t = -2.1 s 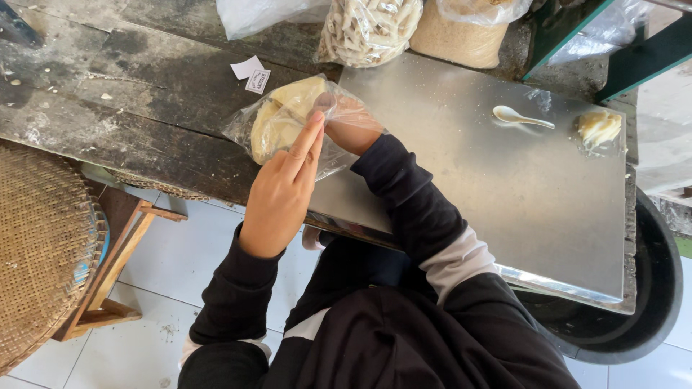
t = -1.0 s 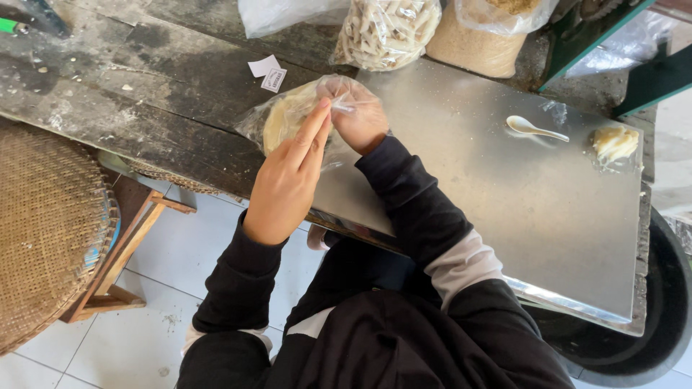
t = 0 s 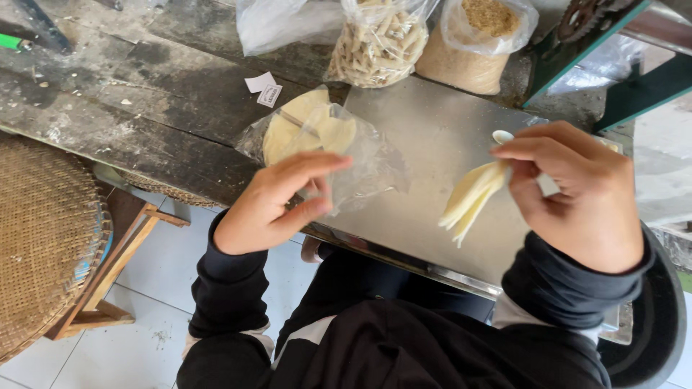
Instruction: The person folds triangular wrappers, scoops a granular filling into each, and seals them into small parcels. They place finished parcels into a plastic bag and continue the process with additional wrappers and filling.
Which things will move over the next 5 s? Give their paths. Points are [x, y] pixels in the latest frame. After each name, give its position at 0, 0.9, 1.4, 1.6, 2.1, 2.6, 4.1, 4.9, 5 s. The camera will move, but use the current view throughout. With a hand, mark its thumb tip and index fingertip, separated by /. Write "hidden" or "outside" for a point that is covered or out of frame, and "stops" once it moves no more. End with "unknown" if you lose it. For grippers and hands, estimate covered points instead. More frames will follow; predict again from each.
stack of triangular wrappers: [472, 198] [249, 277] [272, 134] [355, 142] [429, 207] [471, 138] [475, 143] [472, 151] [477, 151]
white plastic spoon: [504, 137] [504, 137] [504, 137] [504, 137] [517, 146] [542, 95] [498, 26] stops
triangular wrapper: [337, 132] [340, 129] [371, 201] [481, 209] [550, 175] [563, 139] [508, 140] [504, 130] [508, 131]
left hand: [328, 197]/[341, 158] [257, 279]/[267, 269] [280, 134]/[286, 121] [363, 129]/[375, 127] [436, 190]/[448, 201] [466, 119]/[478, 121] [482, 135]/[488, 123] [466, 138]/[470, 139] [474, 145]/[466, 140]
right hand: [521, 159]/[503, 151] [338, 170]/[333, 157] [388, 218]/[389, 212] [500, 209]/[494, 184] [537, 154]/[544, 140] [555, 117]/[560, 115] [513, 144]/[527, 110] [513, 137]/[508, 138] [520, 134]/[512, 136]

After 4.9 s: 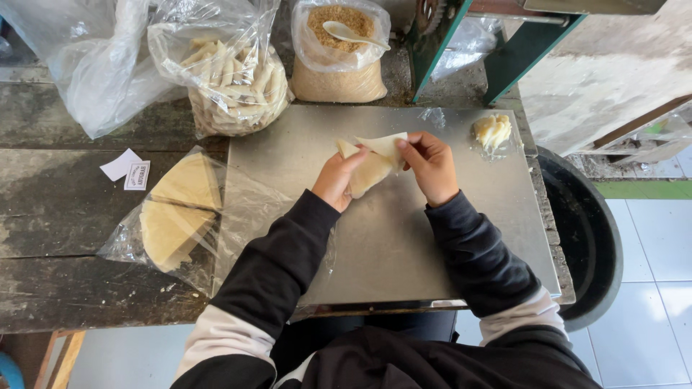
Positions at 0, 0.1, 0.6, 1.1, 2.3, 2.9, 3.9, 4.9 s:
stack of triangular wrappers: [370, 164] [375, 163] [370, 171] [372, 168] [374, 182] stops
triangular wrapper: hidden hidden hidden [385, 167] [404, 161] [436, 122] [434, 128] [463, 127]
left hand: [361, 152]/[367, 149] [370, 157]/[365, 150] [378, 159]/[374, 146] [372, 154]/[374, 142] [376, 163]/[374, 166] [367, 156]/[370, 156] stops
right hand: [400, 144]/[397, 144] [407, 138]/[401, 141] [392, 152]/[384, 153] [392, 162]/[387, 160] [411, 149]/[405, 150] [433, 134]/[427, 127] [430, 148]/[424, 139] [478, 120]/[473, 112]

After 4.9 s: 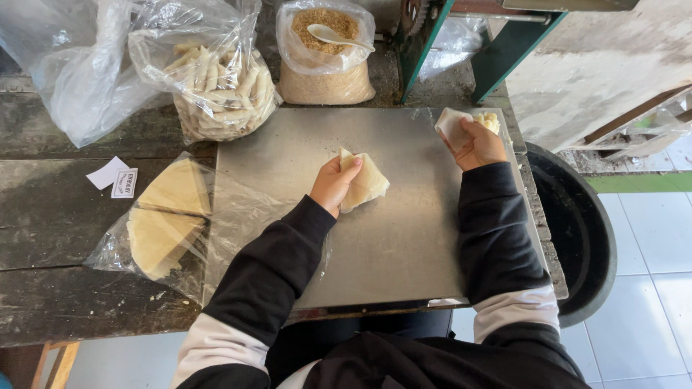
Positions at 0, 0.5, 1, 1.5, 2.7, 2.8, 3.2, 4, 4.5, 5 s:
triangular wrapper: [452, 126] [428, 117] [426, 125] [428, 128] [427, 134] stops
right hand: [468, 119]/[463, 111] [433, 131]/[425, 122] [430, 142]/[422, 132] [431, 149]/[420, 134] [449, 144]/[453, 147] [451, 145]/[456, 148] [440, 133]/[442, 128] [378, 169]/[380, 163] [382, 164]/[383, 160] [377, 167]/[381, 161]

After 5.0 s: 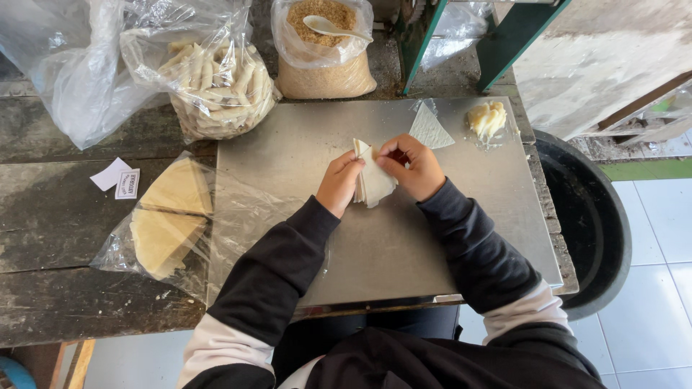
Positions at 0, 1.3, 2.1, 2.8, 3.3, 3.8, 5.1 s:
triangular wrapper: [378, 175] [457, 104] [427, 125] [433, 124] [433, 124] hidden hidden
triangular wrapper: hidden hidden hidden hidden [403, 147] [423, 134] [431, 135]
left hand: [362, 162]/[370, 164] [352, 160]/[366, 155] [351, 160]/[366, 154] [361, 161]/[373, 157] [377, 174]/[381, 166] [375, 174]/[379, 167] [361, 162]/[370, 154]
right hand: [376, 163]/[381, 157] [461, 110]/[458, 99] [424, 145]/[415, 137] [393, 161]/[398, 143] [422, 135]/[418, 134] [433, 137]/[426, 132] [383, 198]/[375, 169]

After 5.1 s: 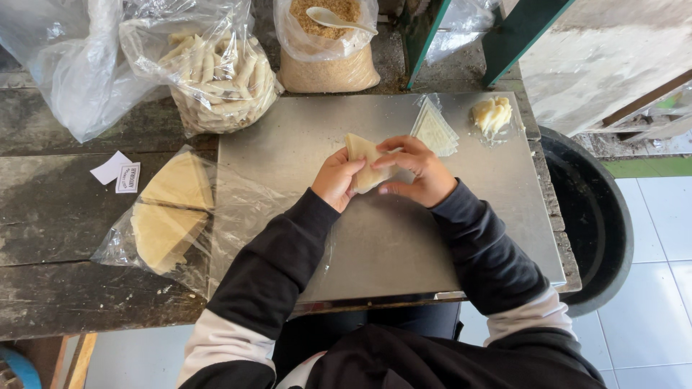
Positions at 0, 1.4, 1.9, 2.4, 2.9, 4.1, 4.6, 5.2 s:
stack of triangular wrappers: [365, 164] [365, 156] [370, 162] [374, 168] [375, 170] [365, 166] [352, 152] [355, 156]
triangular wrapper: hidden [377, 169] [381, 165] [383, 172] [385, 174] [398, 155] [428, 132] [420, 144]
left hand: [361, 157]/[370, 149] [363, 171]/[374, 147] [376, 171]/[377, 149] [380, 172]/[379, 155] [380, 169]/[382, 153] [357, 145]/[363, 142] [333, 134]/[339, 132] [338, 136]/[344, 134]
right hand: [383, 193]/[375, 165] [386, 167]/[384, 161] [393, 155]/[390, 152] [389, 166]/[388, 157] [392, 166]/[391, 160] [405, 146]/[403, 147] [446, 118]/[442, 117] [424, 135]/[426, 131]

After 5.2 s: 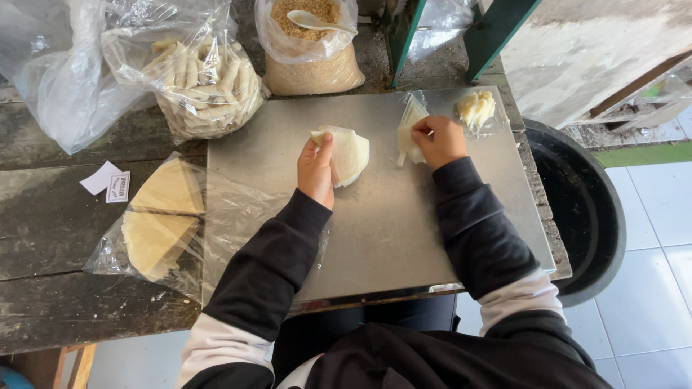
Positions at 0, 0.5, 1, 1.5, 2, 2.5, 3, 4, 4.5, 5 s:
stack of triangular wrappers: [346, 155] [347, 157] [348, 157] [350, 158] [350, 158] [351, 160] [354, 160] [355, 160] [364, 162] [362, 162]
triangular wrapper: [411, 140] [416, 138] [396, 157] [418, 139] [420, 138] [418, 134] [420, 141] [421, 139] [420, 128] [420, 128]
left hand: [328, 136]/[335, 133] [331, 137]/[337, 135] [331, 138]/[337, 134] [333, 139]/[339, 136] [333, 139]/[338, 137] [334, 139]/[340, 137] [340, 141]/[346, 138] [341, 142]/[347, 139] [352, 165]/[363, 147] [356, 163]/[364, 146]
right hand: [414, 132]/[416, 128] [427, 129]/[432, 128] [403, 132]/[400, 132] [428, 130]/[431, 129] [425, 133]/[435, 128] [413, 160]/[410, 157] [442, 134]/[446, 130] [442, 149]/[452, 149] [387, 182]/[388, 155] [379, 185]/[378, 175]

